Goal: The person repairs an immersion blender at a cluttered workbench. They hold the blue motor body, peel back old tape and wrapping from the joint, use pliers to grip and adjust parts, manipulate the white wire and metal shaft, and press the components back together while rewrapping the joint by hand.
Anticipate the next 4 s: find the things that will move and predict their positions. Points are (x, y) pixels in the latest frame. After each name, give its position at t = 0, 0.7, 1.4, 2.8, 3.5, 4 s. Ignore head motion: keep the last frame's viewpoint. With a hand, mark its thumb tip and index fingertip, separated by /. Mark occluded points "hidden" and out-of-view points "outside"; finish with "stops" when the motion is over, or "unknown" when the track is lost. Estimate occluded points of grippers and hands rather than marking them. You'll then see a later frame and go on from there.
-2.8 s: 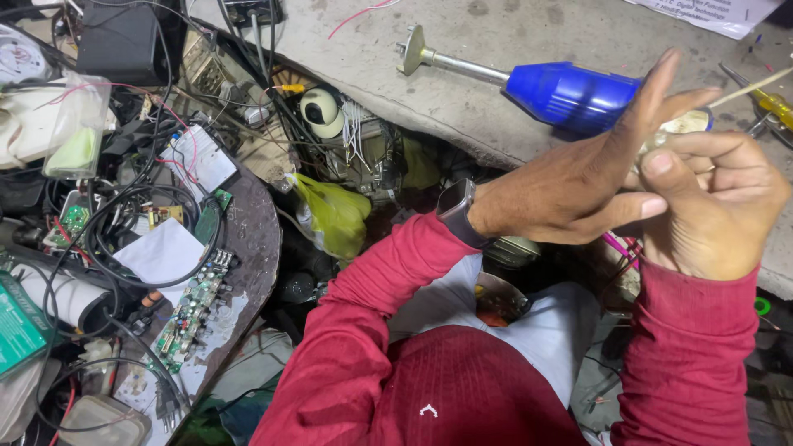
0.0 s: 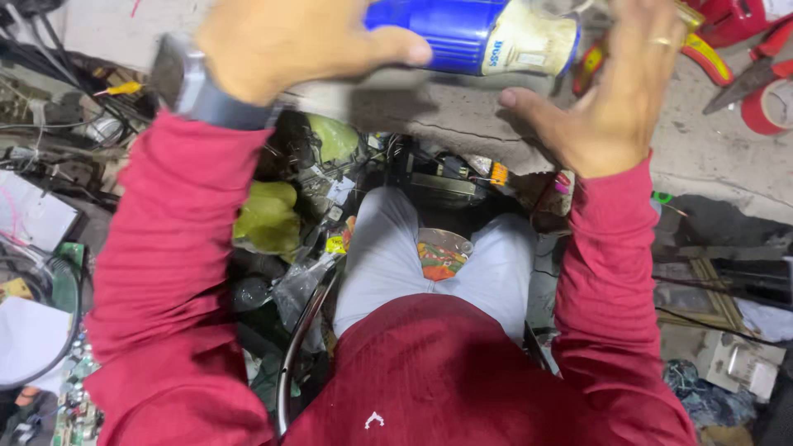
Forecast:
blue immersion blender with white cord: (415, 31) (434, 31) (410, 35) (416, 12) (410, 7) (390, 12)
yellow-handled screwdriver: (685, 15) (685, 15) hidden (649, 4) (660, 73) (532, 87)
left hand: (419, 70)/(393, 9) (461, 93)/(491, 12) (437, 100)/(460, 9) (503, 50)/(493, 40) (512, 89)/(507, 48) (514, 71)/(498, 16)
right hand: (525, 90)/(603, 7) (529, 79)/(546, 25) (556, 74)/(593, 45) (642, 28)/(667, 10) (643, 106)/(650, 63) (530, 125)/(536, 78)

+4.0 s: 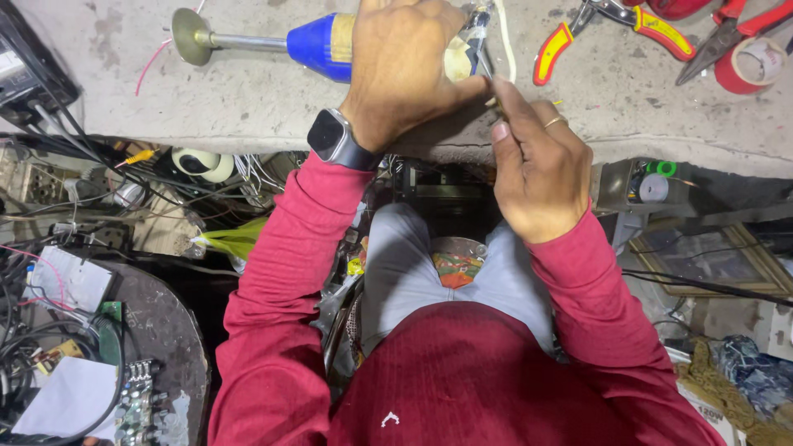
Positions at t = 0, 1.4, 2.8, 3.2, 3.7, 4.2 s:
blue immersion blender with white cord: (359, 50) (354, 68) (356, 73) (353, 68) (360, 77) (355, 73)
yellow-handled screwdriver: (494, 94) (485, 65) (483, 39) (486, 55) (479, 50) hidden
left hand: (483, 79)/(458, 33) (479, 52)/(446, 23) (466, 47)/(443, 29) (478, 40)/(446, 15) (462, 35)/(443, 19) (458, 29)/(443, 28)
right hand: (504, 127)/(499, 84) (495, 105)/(497, 49) (484, 48)/(486, 27) (495, 75)/(491, 35) (483, 78)/(491, 37) (477, 41)/(488, 29)

